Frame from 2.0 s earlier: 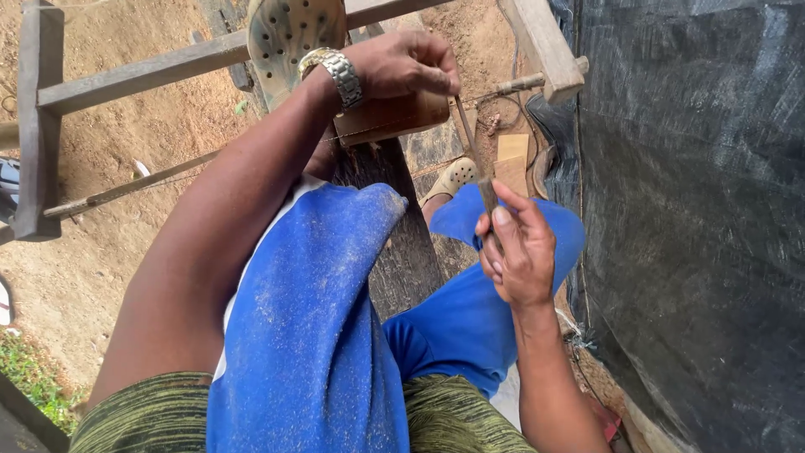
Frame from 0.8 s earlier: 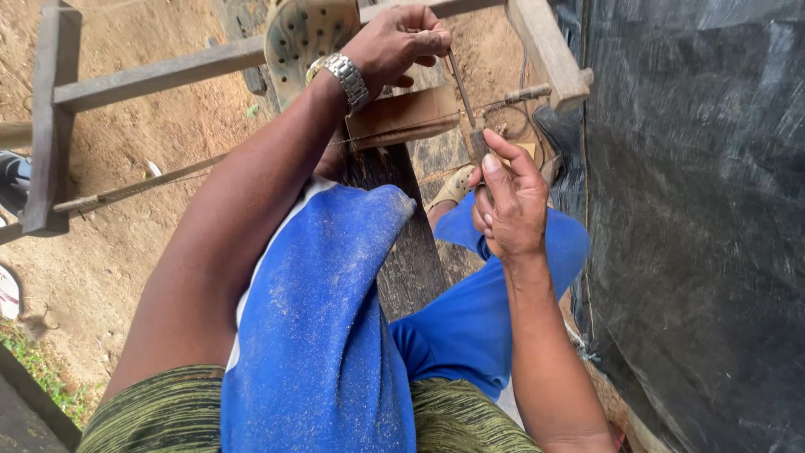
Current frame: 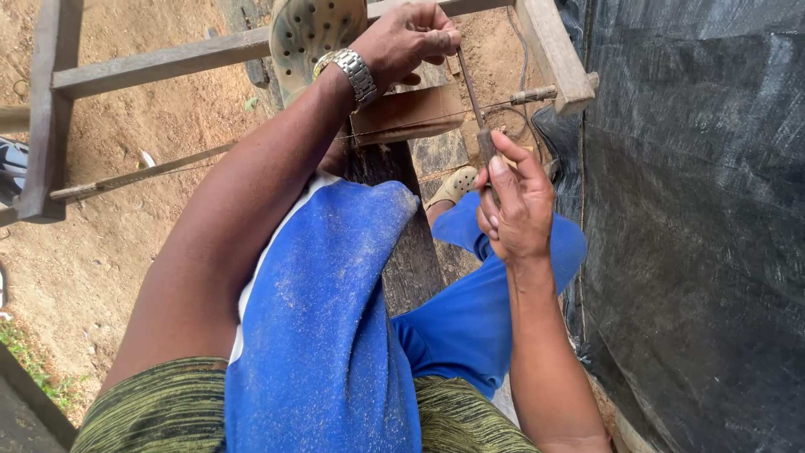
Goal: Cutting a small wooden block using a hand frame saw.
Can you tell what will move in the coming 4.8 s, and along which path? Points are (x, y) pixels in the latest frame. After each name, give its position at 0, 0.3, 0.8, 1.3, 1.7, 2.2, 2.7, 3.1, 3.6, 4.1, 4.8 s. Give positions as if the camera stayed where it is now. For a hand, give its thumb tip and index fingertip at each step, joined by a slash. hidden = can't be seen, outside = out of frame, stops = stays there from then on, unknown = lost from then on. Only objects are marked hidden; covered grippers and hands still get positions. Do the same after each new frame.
metal file with wooden handle: (483, 128) (489, 164) (477, 119) (488, 169) (481, 125) (483, 139) (487, 170) (478, 122) (489, 168) (487, 146) (484, 131)
left hand: (460, 42)/(450, 49) (467, 73)/(459, 74) (457, 31)/(445, 43) (462, 81)/(458, 82) (457, 34)/(447, 44) (463, 53)/(455, 59) (466, 78)/(458, 79) (457, 34)/(446, 44) (466, 81)/(456, 82) (462, 50)/(452, 55) (461, 37)/(453, 45)
right hand: (500, 165)/(496, 138) (507, 204)/(503, 174) (496, 157)/(492, 131) (505, 206)/(502, 178) (498, 166)/(494, 138) (501, 181)/(498, 152) (506, 204)/(501, 176) (495, 160)/(491, 132) (505, 206)/(502, 178) (505, 184)/(501, 155) (503, 170)/(500, 141)

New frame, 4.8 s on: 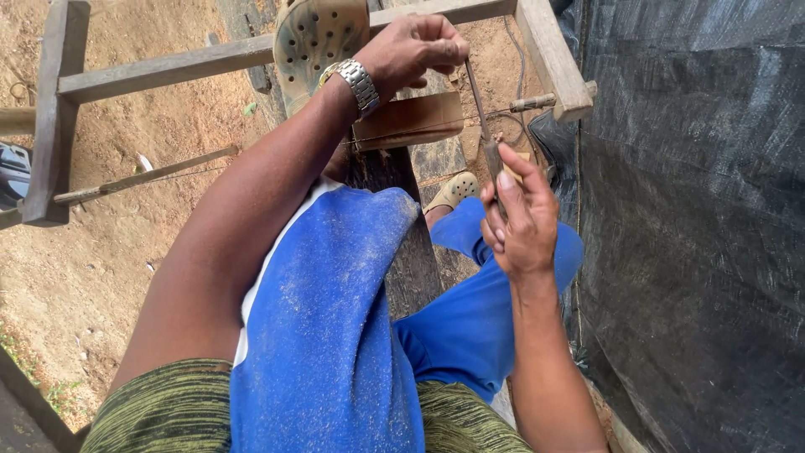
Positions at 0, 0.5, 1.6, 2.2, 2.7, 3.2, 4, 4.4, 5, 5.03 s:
metal file with wooden handle: (487, 137) (489, 143) (481, 141) (479, 133) (487, 181) (484, 145) (483, 150) (483, 153) (484, 175) (483, 171)
left hand: (466, 46)/(457, 53) (474, 61)/(463, 68) (459, 43)/(450, 51) (464, 47)/(455, 52) (468, 94)/(462, 92) (461, 50)/(451, 55) (461, 56)/(454, 59) (465, 71)/(457, 73) (465, 88)/(457, 87) (465, 86)/(456, 86)
right hand: (505, 175)/(502, 147) (505, 184)/(503, 157) (496, 176)/(492, 149) (496, 169)/(493, 142) (502, 217)/(499, 189) (499, 179)/(495, 150) (500, 186)/(495, 157) (498, 189)/(496, 163) (501, 212)/(498, 183) (500, 209)/(497, 181)

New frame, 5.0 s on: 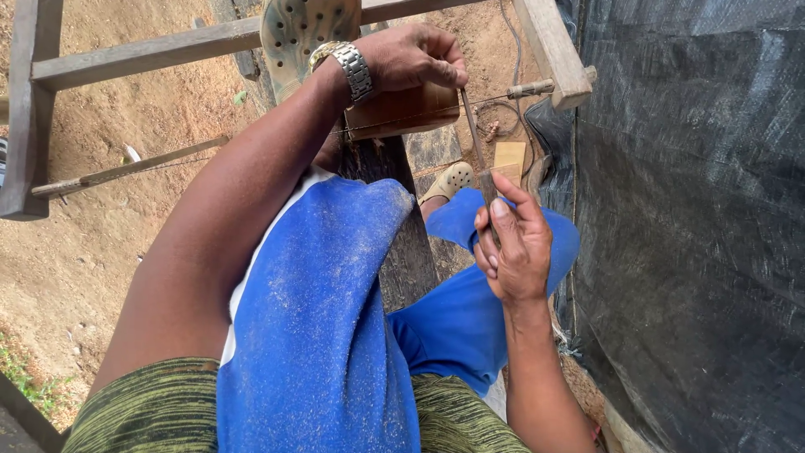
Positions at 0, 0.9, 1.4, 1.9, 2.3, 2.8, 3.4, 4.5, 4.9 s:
metal file with wooden handle: (482, 167) (482, 155) (486, 154) (475, 117) (484, 165) (480, 129) (474, 117) (484, 160) (479, 126)
left hand: (463, 80)/(454, 79) (463, 66)/(456, 69) (466, 61)/(459, 62) (458, 29)/(446, 39) (464, 74)/(457, 74) (459, 35)/(449, 43) (455, 26)/(444, 37) (463, 62)/(455, 66) (459, 38)/(449, 45)
right hand: (499, 206)/(496, 177) (497, 192)/(494, 163) (503, 196)/(500, 168) (493, 156)/(491, 129) (500, 200)/(496, 173) (497, 166)/(493, 138) (492, 155)/(490, 127) (502, 196)/(498, 167) (495, 165)/(492, 136)

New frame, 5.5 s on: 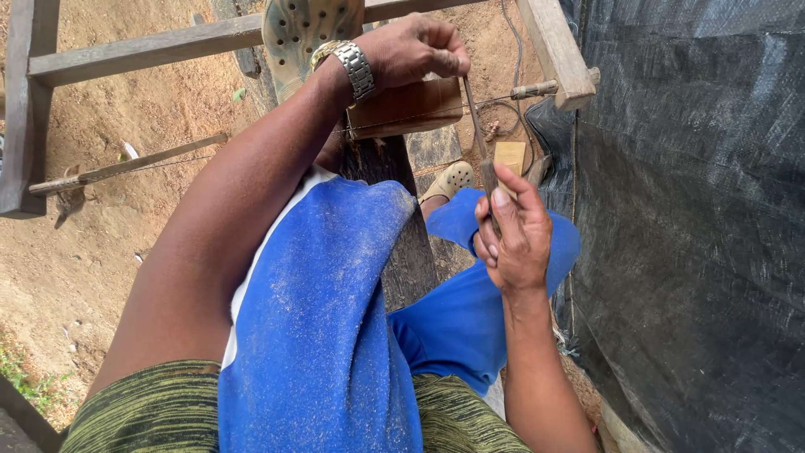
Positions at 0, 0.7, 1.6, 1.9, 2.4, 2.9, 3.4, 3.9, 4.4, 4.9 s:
metal file with wooden handle: (484, 157) (480, 173) (478, 153) (473, 124) (479, 136) (478, 176) (476, 126) (480, 148) (478, 172) (478, 129)
left hand: (466, 69)/(459, 72) (462, 83)/(456, 81) (462, 67)/(454, 67) (455, 29)/(443, 39) (465, 51)/(458, 56) (464, 81)/(457, 78) (458, 34)/(448, 41) (463, 64)/(456, 65) (462, 80)/(454, 79) (461, 38)/(449, 48)
right hand: (501, 196)/(497, 168) (497, 210)/(493, 182) (493, 190)/(490, 163) (488, 162)/(485, 134) (493, 176)/(491, 148) (495, 209)/(492, 182) (493, 167)/(489, 139) (495, 186)/(493, 159) (498, 210)/(495, 181) (497, 168)/(493, 141)

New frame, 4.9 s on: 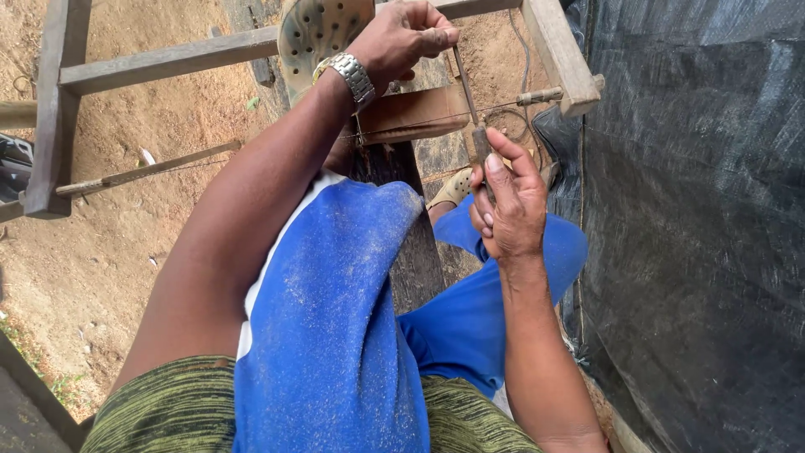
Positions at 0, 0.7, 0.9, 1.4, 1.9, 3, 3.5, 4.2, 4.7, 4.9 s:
metal file with wooden handle: (477, 126) (479, 121) (483, 134) (480, 134) (485, 181) (478, 127) (484, 176) (481, 182) (466, 123) (477, 167)
left hand: (458, 36)/(447, 46) (459, 35)/(451, 45) (462, 40)/(452, 49) (462, 51)/(453, 57) (465, 89)/(457, 85) (457, 42)/(449, 50) (462, 88)/(455, 86) (460, 91)/(454, 88) (445, 34)/(435, 41) (455, 73)/(448, 75)
right hand: (495, 164)/(492, 138) (494, 166)/(496, 132) (500, 179)/(500, 144) (496, 181)/(496, 148) (501, 219)/(500, 187) (493, 170)/(493, 137) (500, 218)/(498, 185) (494, 223)/(493, 191) (483, 170)/(483, 137) (491, 211)/(491, 177)

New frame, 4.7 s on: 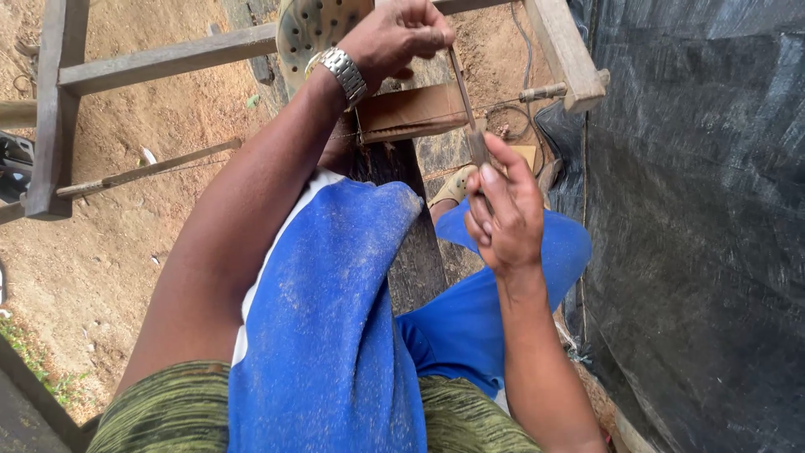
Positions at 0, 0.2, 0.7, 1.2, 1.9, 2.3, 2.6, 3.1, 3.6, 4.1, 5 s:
metal file with wooden handle: (473, 127) (483, 171) (472, 119) (482, 153) (486, 167) (483, 137) (486, 171) (485, 149) (480, 127) (487, 170) (480, 137)
left hand: (453, 37)/(442, 44) (462, 76)/(455, 78) (451, 27)/(440, 36) (465, 66)/(456, 67) (465, 83)/(457, 80) (456, 42)/(448, 46) (463, 86)/(456, 83) (460, 56)/(452, 59) (458, 42)/(449, 49) (466, 83)/(458, 80) (460, 54)/(451, 57)
right hand: (489, 174)/(490, 141) (497, 215)/(497, 181) (487, 164)/(487, 130) (496, 197)/(496, 163) (500, 209)/(500, 176) (499, 179)/(497, 145) (502, 214)/(500, 181) (502, 194)/(501, 160) (496, 169)/(496, 137) (505, 210)/(502, 179) (495, 182)/(494, 150)

